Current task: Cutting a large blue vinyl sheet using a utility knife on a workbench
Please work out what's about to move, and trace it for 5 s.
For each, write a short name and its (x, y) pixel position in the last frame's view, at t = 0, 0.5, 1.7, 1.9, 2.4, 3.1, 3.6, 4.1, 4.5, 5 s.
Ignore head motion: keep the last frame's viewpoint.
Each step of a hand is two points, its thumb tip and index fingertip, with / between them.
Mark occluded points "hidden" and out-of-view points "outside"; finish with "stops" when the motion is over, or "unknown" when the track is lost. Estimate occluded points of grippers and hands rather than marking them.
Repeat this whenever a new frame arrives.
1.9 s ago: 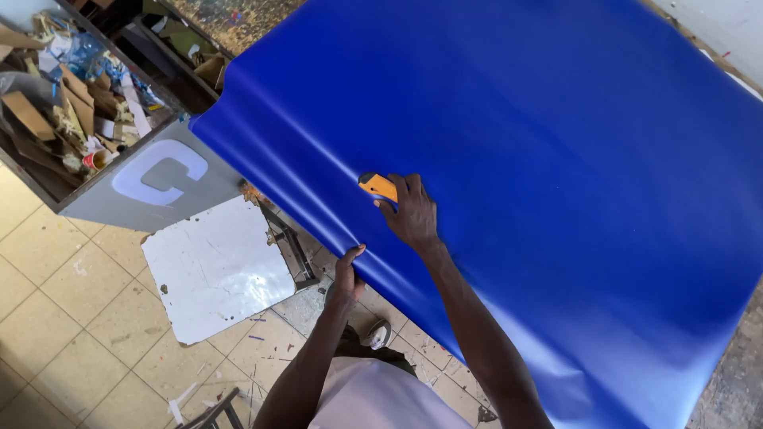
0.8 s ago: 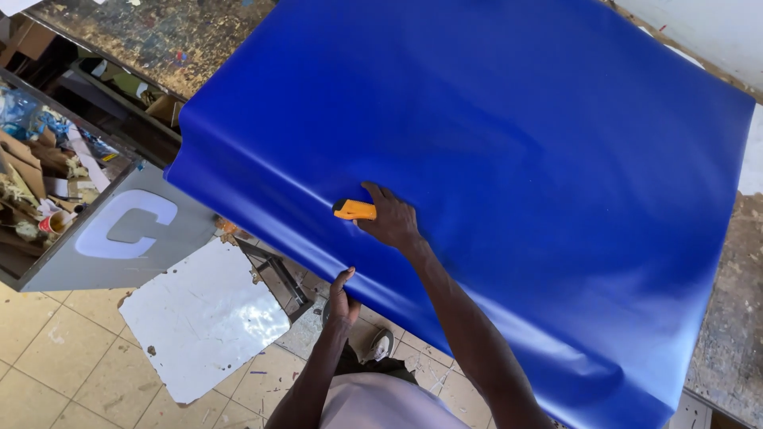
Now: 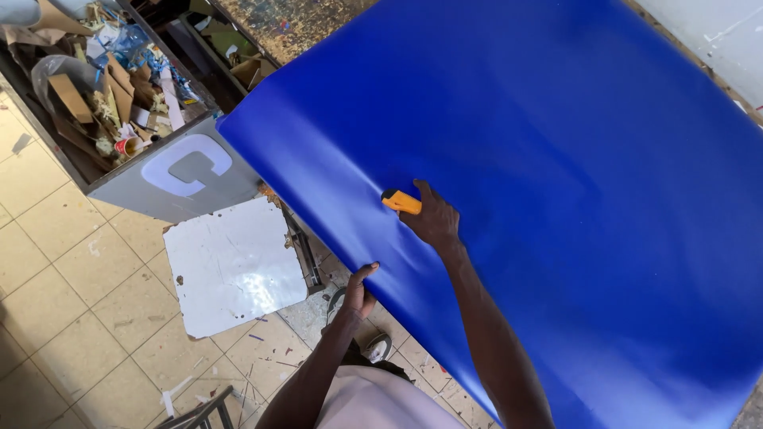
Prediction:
large blue vinyl sheet: (525, 191) (522, 201) (512, 194) (510, 198) (511, 194) (503, 200) (507, 201) (507, 193) (504, 192) (502, 196)
left hand: (380, 264)/(378, 254) (383, 258)/(376, 256) (388, 251)/(372, 255) (386, 250)/(374, 254) (382, 255)/(369, 255) (383, 256)/(374, 255) (382, 259)/(375, 256) (379, 246)/(384, 242) (376, 245)/(388, 245) (378, 239)/(386, 244)

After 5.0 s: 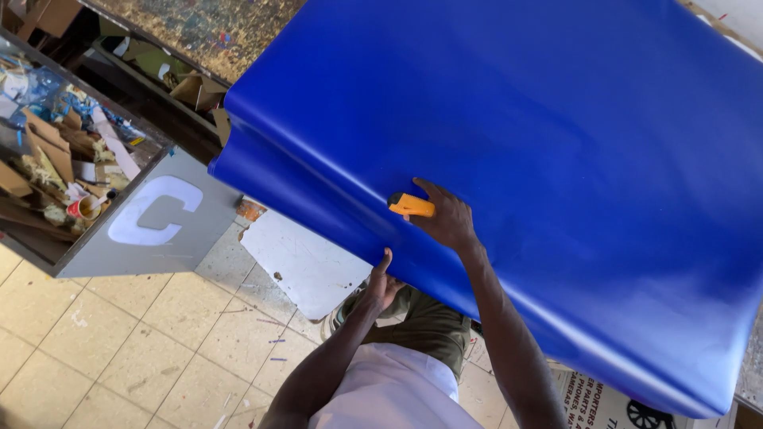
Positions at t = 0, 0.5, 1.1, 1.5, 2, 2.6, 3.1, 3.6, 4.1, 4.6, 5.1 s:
large blue vinyl sheet: (507, 173) (506, 167) (511, 172) (501, 164) (507, 162) (499, 176) (502, 191) (517, 195) (508, 188) (508, 191) (502, 185)
orange utility knife: (414, 206) (413, 205) (414, 205) (413, 204) (408, 203) (406, 204) (405, 202) (404, 203) (475, 239) (481, 242) (505, 274)
left hand: (389, 244)/(395, 244) (393, 239)/(392, 241) (389, 245)/(399, 241) (384, 252)/(392, 245) (369, 254)/(397, 243) (368, 281)/(384, 264) (371, 288)/(374, 274) (380, 287)/(380, 285) (383, 284)/(386, 287) stops
right hand: (410, 216)/(413, 177) (407, 215)/(415, 176) (407, 215)/(416, 177) (411, 215)/(416, 177) (408, 214)/(412, 177) (404, 216)/(409, 181) (402, 212)/(410, 182) (406, 214)/(409, 188) (476, 251)/(481, 238) (483, 256)/(489, 239) (511, 282)/(513, 262)

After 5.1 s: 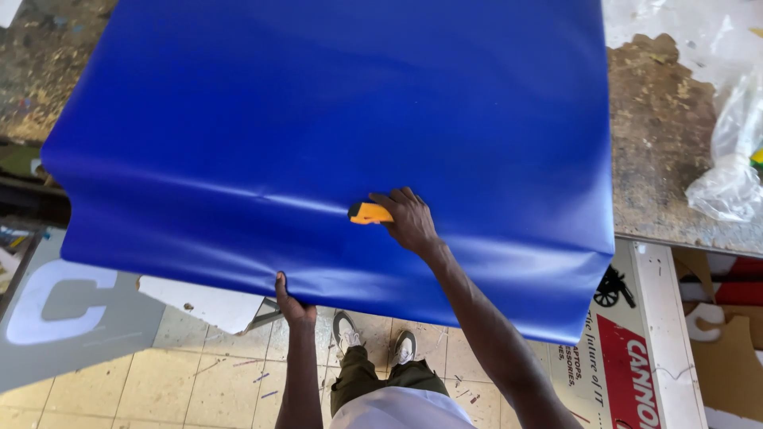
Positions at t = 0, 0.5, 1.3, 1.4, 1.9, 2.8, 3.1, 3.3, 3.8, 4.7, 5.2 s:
large blue vinyl sheet: (340, 137) (334, 135) (334, 146) (337, 144) (335, 147) (354, 155) (348, 153) (341, 157) (354, 161) (365, 165) (365, 164)
orange utility knife: (372, 213) (372, 212) (472, 226) (480, 231) (480, 231) (485, 228) (485, 227) (486, 227) (487, 227) (475, 213) (378, 225)
left hand: (280, 272)/(288, 271) (282, 272)/(290, 272) (283, 274)/(290, 273) (283, 275)/(289, 274) (284, 274)/(289, 272) (282, 275)/(291, 270) (268, 286)/(282, 272) (265, 288)/(281, 274) (269, 283)/(284, 275) (270, 278)/(286, 280) (273, 276)/(290, 275)
right hand: (382, 219)/(372, 199) (383, 219)/(383, 205) (474, 231)/(476, 227) (482, 236)/(484, 231) (487, 233)/(486, 233) (492, 236)/(490, 227) (489, 235)/(491, 228) (490, 237)/(491, 226) (488, 235)/(490, 224) (467, 219)/(474, 206) (382, 233)/(381, 215)

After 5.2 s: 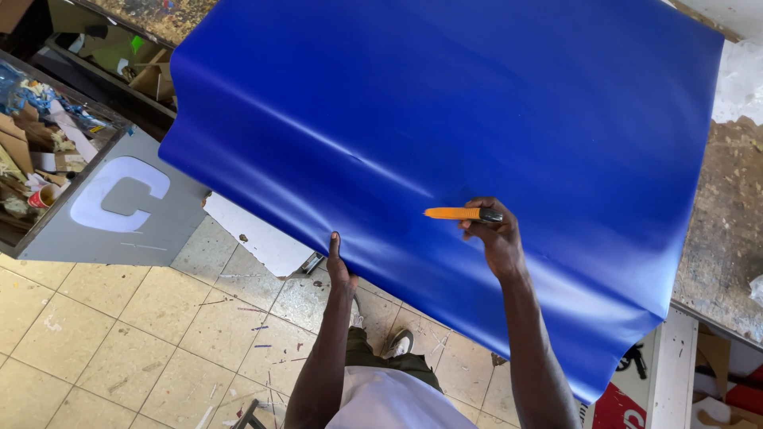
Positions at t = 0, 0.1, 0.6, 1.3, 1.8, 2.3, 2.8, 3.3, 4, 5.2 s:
large blue vinyl sheet: (453, 155) (455, 156) (457, 153) (457, 155) (472, 127) (468, 131) (465, 137) (422, 139) (383, 146) (350, 135)
orange utility knife: (461, 213) (447, 211) (424, 201) (400, 212) (388, 192) (392, 196) (388, 204) (345, 234) (352, 228) (352, 228)
right hand: (464, 222)/(468, 205) (458, 221)/(461, 205) (441, 214)/(438, 208) (401, 228)/(392, 215) (398, 197)/(381, 189) (397, 197)/(386, 202) (393, 213)/(385, 200) (345, 253)/(350, 229) (343, 282)/(357, 268) (306, 275)/(340, 268)

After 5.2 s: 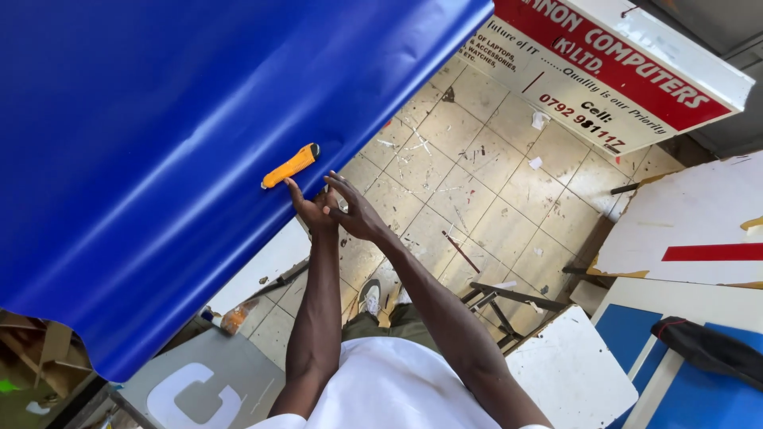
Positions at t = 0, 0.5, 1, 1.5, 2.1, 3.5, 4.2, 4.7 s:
large blue vinyl sheet: (179, 125) (176, 115) (181, 117) (177, 118) (176, 112) (197, 112) (208, 121) (231, 115)
orange utility knife: (291, 166) (291, 166) (291, 166) (291, 166) (291, 166) (291, 166) (291, 166) (290, 182)
left hand: (280, 173)/(298, 167) (281, 174)/(294, 168) (285, 172)/(295, 168) (281, 173)/(299, 166) (275, 170)/(290, 164) (279, 168)/(289, 167) (282, 181)/(290, 179) (292, 190)/(299, 189)
right hand: (322, 209)/(322, 177) (329, 201)/(330, 169) (336, 199)/(338, 169) (328, 202)/(326, 172) (324, 177)/(316, 154) (344, 131)/(343, 123) (351, 148)/(344, 128) (317, 195)/(295, 177)

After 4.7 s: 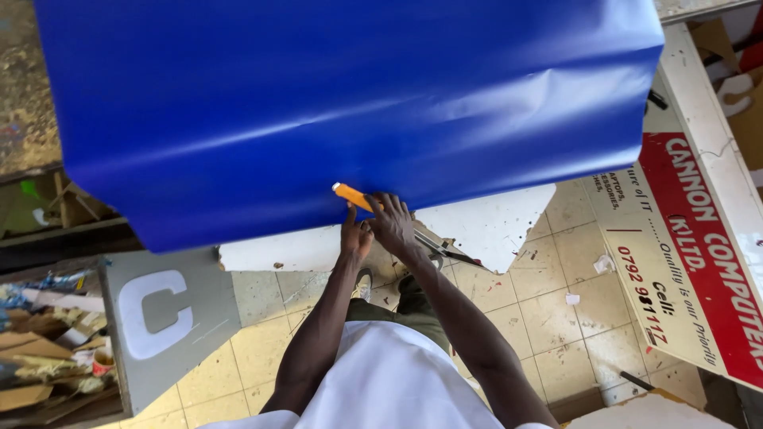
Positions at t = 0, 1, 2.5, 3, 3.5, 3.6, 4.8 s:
large blue vinyl sheet: (346, 83) (366, 39) (470, 4) (317, 44) stops
orange utility knife: (355, 198) (386, 154) (610, 5) outside outside outside outside
left hand: (352, 200)/(358, 198) (322, 113)/(317, 94) (457, 55)/(447, 49) (557, 24)/(567, 4) outside outside outside
right hand: (370, 220)/(363, 195) (393, 172)/(388, 157) (599, 28)/(615, 13) (623, 8)/(618, 8) outside outside outside

